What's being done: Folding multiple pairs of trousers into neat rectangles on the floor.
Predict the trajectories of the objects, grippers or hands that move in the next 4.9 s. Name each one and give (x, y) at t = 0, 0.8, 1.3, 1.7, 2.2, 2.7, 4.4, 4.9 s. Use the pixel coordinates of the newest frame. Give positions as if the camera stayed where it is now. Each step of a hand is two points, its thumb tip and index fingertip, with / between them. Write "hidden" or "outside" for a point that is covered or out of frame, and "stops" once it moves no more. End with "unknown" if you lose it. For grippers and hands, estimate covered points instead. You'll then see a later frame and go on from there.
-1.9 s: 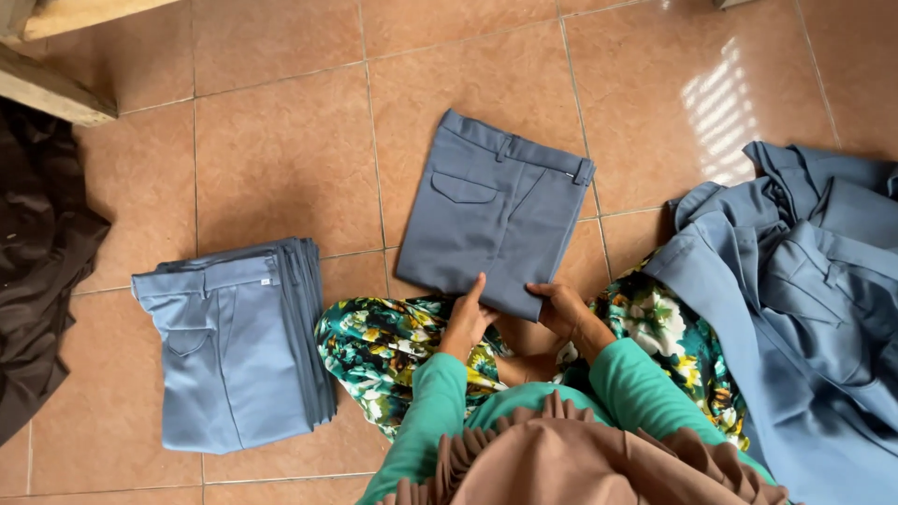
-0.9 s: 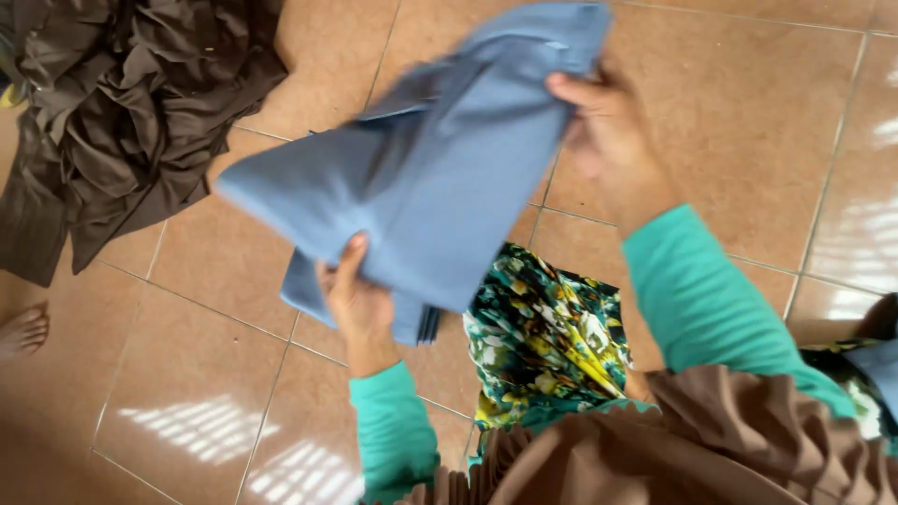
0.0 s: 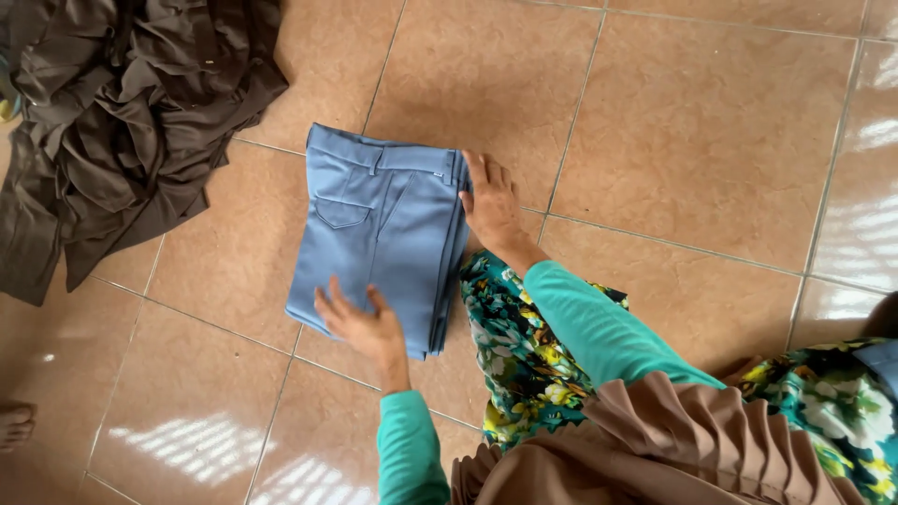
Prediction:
blue-grey trousers: hidden hidden outside outside outside outside outside (796, 243)
left hand: (372, 290)/(334, 279) (585, 213)/(566, 181) (877, 314)/outside outside outside outside outside (551, 179)/(574, 171)
right hand: (463, 191)/(469, 147) (619, 212)/(641, 172) outside outside outside outside outside (751, 285)/(754, 287)

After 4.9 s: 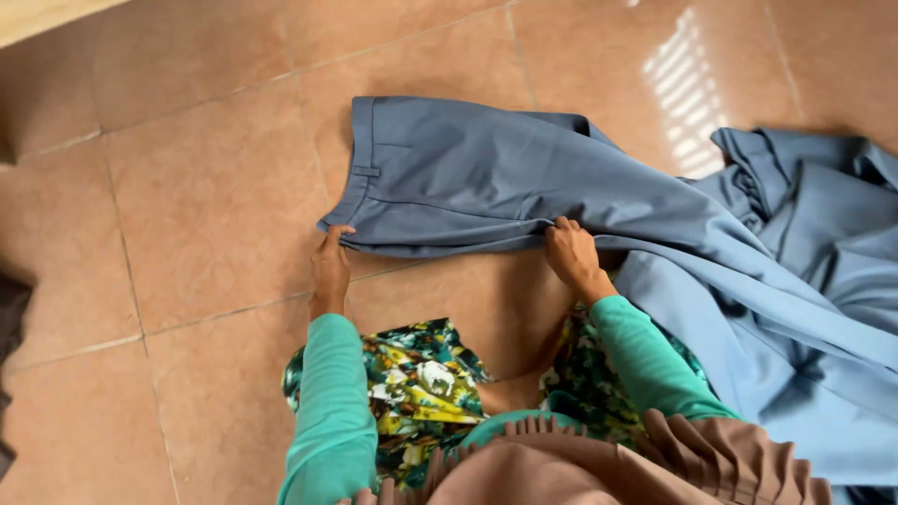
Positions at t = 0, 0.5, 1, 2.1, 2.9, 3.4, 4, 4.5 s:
blue-grey trousers: (561, 189) (417, 206) (397, 213) (344, 249) (354, 269) (364, 261) (359, 271) (369, 273)
left hand: (334, 246)/(348, 230) (210, 346)/(192, 327) (364, 280)/(388, 290) (142, 337)/(162, 334) (172, 352)/(195, 345) (197, 359)/(225, 357) (260, 321)/(264, 351) (232, 345)/(259, 335)
right hand: (550, 241)/(553, 241) (401, 280)/(400, 278) (397, 289)/(388, 272) (500, 186)/(502, 198) (489, 246)/(507, 242) (589, 217)/(598, 207) (508, 174)/(523, 165) (560, 202)/(580, 184)

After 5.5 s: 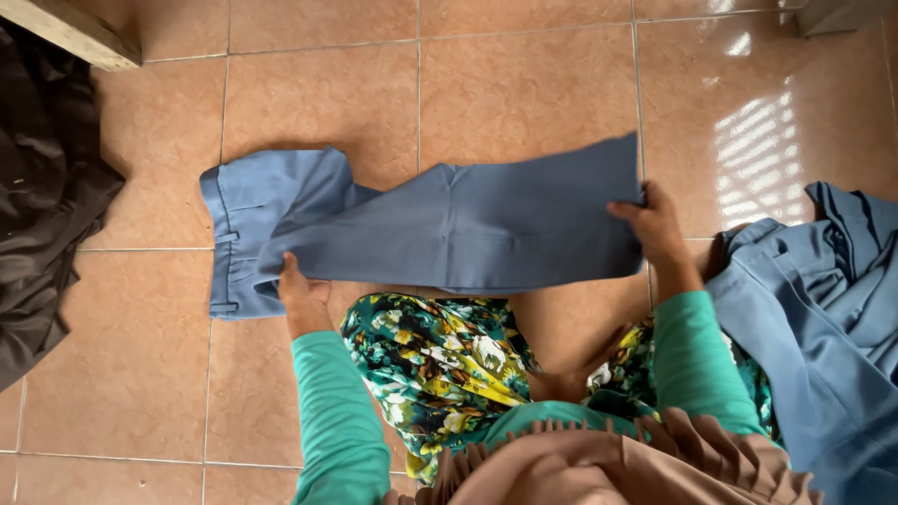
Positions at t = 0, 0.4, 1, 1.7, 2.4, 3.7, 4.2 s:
blue-grey trousers: (428, 231) (446, 212) (517, 208) (478, 210) (482, 209) (531, 207) (492, 237)
left hand: (282, 248)/(294, 259) (345, 259)/(351, 279) (554, 255)/(553, 229) (478, 214)/(473, 234) (489, 265)/(485, 233) (464, 258)/(429, 241) (450, 278)/(447, 270)
right hand: (606, 208)/(625, 196) (671, 236)/(683, 225) (821, 130)/(836, 90) (557, 216)/(556, 184) (653, 225)/(662, 214) (551, 306)/(564, 257) (571, 305)/(549, 268)

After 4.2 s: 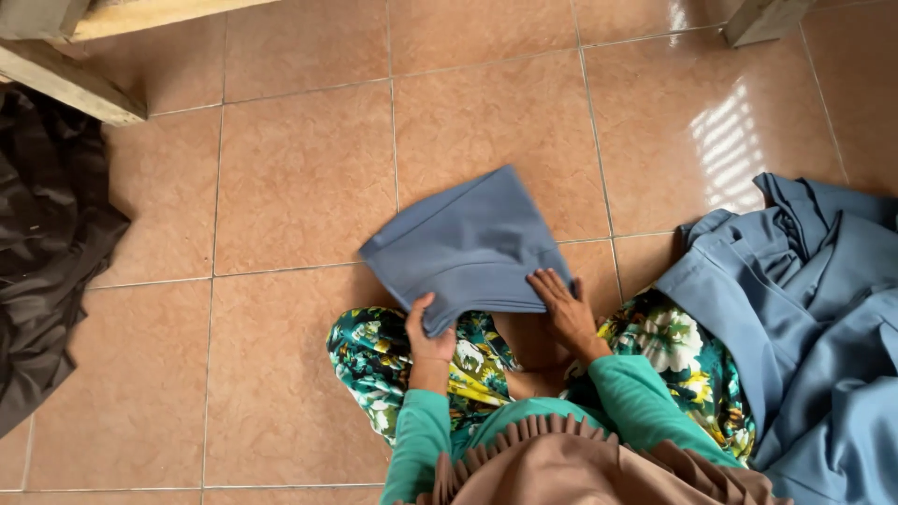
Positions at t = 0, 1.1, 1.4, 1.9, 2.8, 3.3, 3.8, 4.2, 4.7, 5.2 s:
blue-grey trousers: (470, 250) (498, 226) (494, 223) (496, 211) (185, 286) (159, 363) (169, 347) (140, 348) (419, 266) (419, 266)
left hand: (432, 289)/(430, 284) (491, 283)/(481, 290) (498, 289)/(480, 292) (498, 285)/(479, 288) (259, 283)/(257, 276) (277, 413)/(259, 426) (292, 412)/(272, 427) (283, 396)/(253, 408) (346, 280)/(316, 272) (433, 239)/(408, 225)
right hand: (553, 310)/(528, 276) (550, 298)/(569, 272) (554, 246)/(570, 236) (569, 232)/(578, 232) (389, 162)/(409, 141) (337, 284)/(358, 255) (330, 282)/(343, 256) (324, 279)/(330, 240) (395, 256)/(396, 219) (485, 230)/(499, 194)

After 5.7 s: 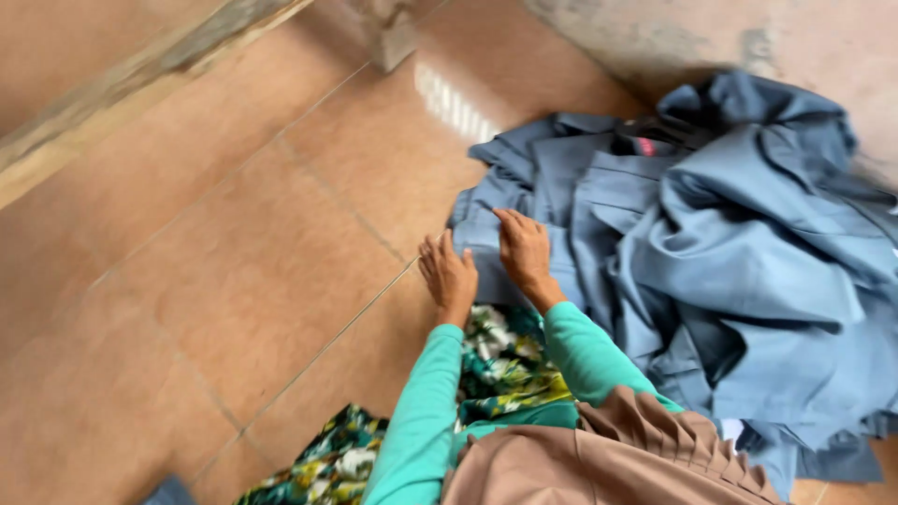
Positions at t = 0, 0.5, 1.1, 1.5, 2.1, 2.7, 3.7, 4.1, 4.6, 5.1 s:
blue-grey trousers: (751, 238) (771, 248) (706, 252) (695, 228) (586, 235) (528, 254) (439, 275) (383, 285) (333, 305) (301, 319)
left hand: (469, 256)/(447, 234) (616, 254)/(614, 234) (490, 222)/(469, 211) (505, 225)/(503, 198) (329, 236)/(327, 229) (314, 258)/(304, 261) (190, 276)/(218, 283) (104, 415)/(139, 422) (238, 397)/(292, 382) (160, 424)/(186, 410)
right hand: (502, 229)/(496, 211) (778, 233)/(796, 227) (518, 268)/(514, 244) (559, 173)/(597, 137) (441, 210)/(429, 184) (396, 266)/(384, 253) (402, 337)/(408, 310) (354, 354)/(359, 342) (301, 369)/(308, 362) (377, 348)/(365, 349)

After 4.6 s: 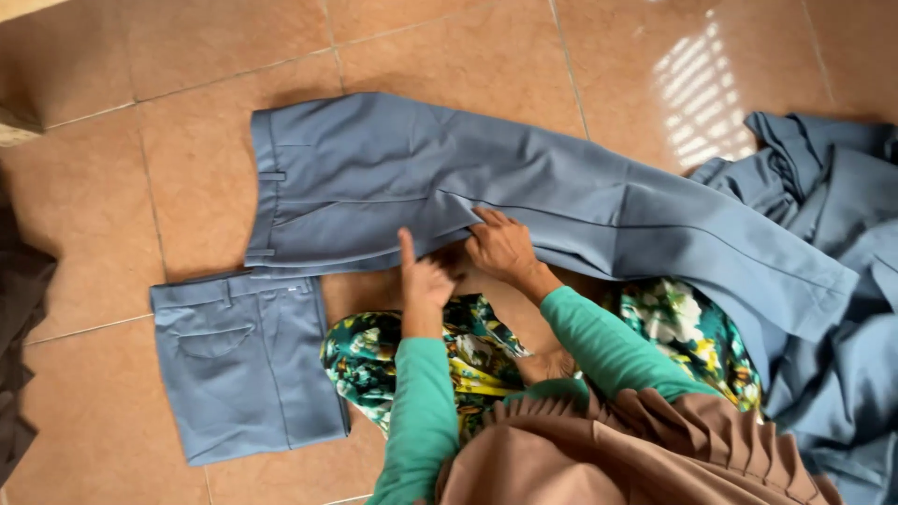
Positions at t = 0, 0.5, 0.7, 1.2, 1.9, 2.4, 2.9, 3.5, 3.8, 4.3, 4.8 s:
blue-grey trousers: (533, 196) (486, 191) (440, 195) (429, 192) (439, 131) (432, 128) (434, 188) (437, 188) stops
left hand: (402, 229)/(440, 242) (328, 212)/(346, 213) (311, 236)/(321, 250) (353, 209)/(347, 211) (253, 175)/(250, 183) (271, 186)/(273, 194) (445, 253)/(444, 245) (465, 258)/(465, 252) (460, 249)/(458, 248) (462, 249)/(459, 241) (464, 262)/(461, 256)
right hand: (471, 239)/(474, 235) (542, 260)/(531, 254) (535, 258)/(532, 256) (531, 253)/(524, 212) (608, 113)/(588, 100) (634, 86)/(630, 81) (639, 185)/(651, 166) (638, 183)/(650, 178) (636, 142)/(647, 136) (643, 123)/(653, 122) (617, 177)/(645, 164)

